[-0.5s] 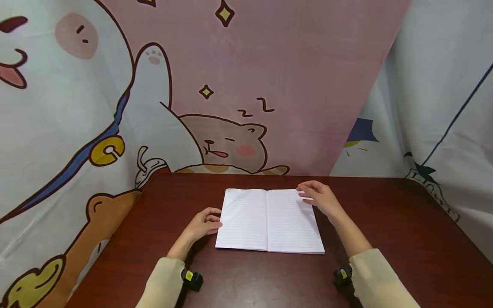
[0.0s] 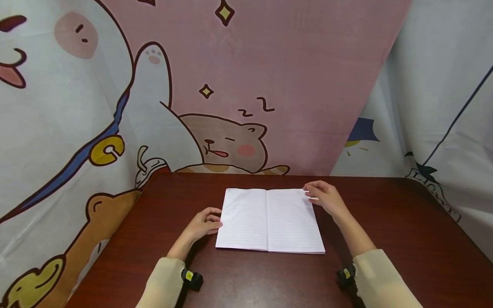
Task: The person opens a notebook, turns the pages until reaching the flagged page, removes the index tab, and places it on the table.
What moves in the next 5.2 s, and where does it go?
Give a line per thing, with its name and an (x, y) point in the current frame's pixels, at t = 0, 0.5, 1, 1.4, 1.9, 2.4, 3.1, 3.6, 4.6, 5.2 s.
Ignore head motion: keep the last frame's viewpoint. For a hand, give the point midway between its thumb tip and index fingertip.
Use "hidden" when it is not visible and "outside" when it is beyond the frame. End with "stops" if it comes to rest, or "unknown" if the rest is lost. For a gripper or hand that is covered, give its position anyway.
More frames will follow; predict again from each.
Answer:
right hand: (312, 186) (316, 189) (315, 194) (315, 196) (317, 197) (316, 203) (317, 200) (314, 195) (310, 190) (305, 184)

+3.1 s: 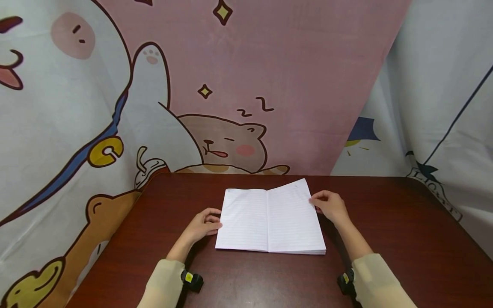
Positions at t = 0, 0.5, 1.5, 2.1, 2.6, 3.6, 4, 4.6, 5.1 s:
right hand: (317, 201) (314, 195) (310, 190) (305, 184) (294, 188) (272, 210) (271, 213) (267, 214) (263, 222)

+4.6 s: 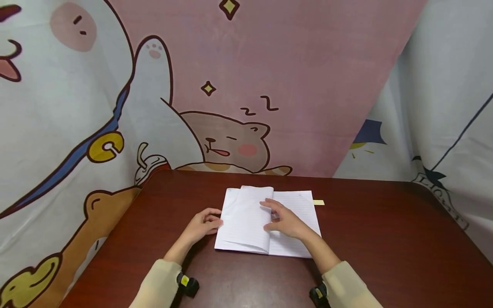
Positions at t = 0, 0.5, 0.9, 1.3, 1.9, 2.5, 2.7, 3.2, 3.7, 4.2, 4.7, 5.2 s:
right hand: (268, 216) (264, 224) (264, 224) (266, 222) (293, 201) (316, 195) (318, 196) (318, 198) (319, 197) (317, 203) stops

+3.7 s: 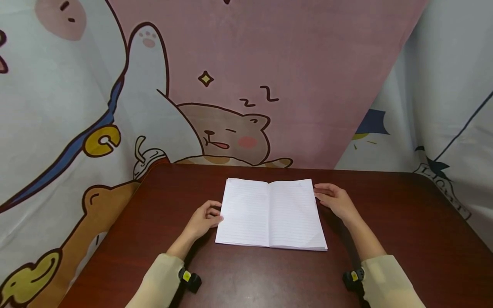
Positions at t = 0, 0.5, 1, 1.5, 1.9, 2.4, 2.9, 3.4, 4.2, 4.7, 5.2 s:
right hand: (321, 190) (319, 196) (318, 199) (318, 196) (317, 194) (315, 188) (314, 184) (310, 182) (299, 186) (295, 188) (288, 191)

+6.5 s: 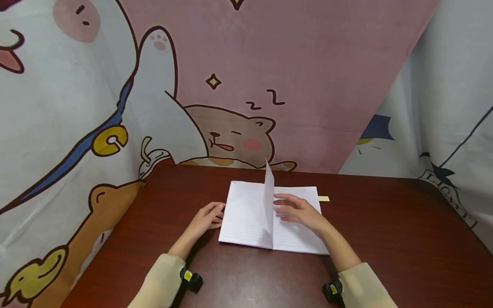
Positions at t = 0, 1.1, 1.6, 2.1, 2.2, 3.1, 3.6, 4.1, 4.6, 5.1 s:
right hand: (282, 203) (276, 212) (277, 212) (290, 200) (293, 198) (325, 199) (325, 204) (325, 205) (325, 205) (322, 202)

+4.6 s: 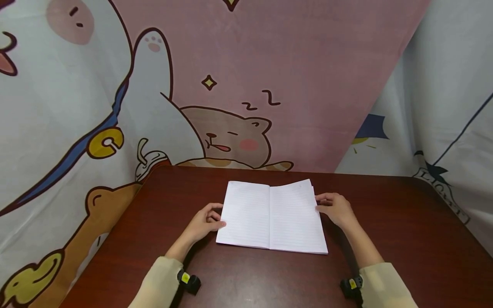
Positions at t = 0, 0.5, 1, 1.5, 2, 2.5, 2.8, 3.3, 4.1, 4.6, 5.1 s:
right hand: (321, 204) (318, 202) (311, 197) (300, 203) (289, 208) (280, 211) (276, 213) (273, 216) (273, 217) (289, 209) (311, 199)

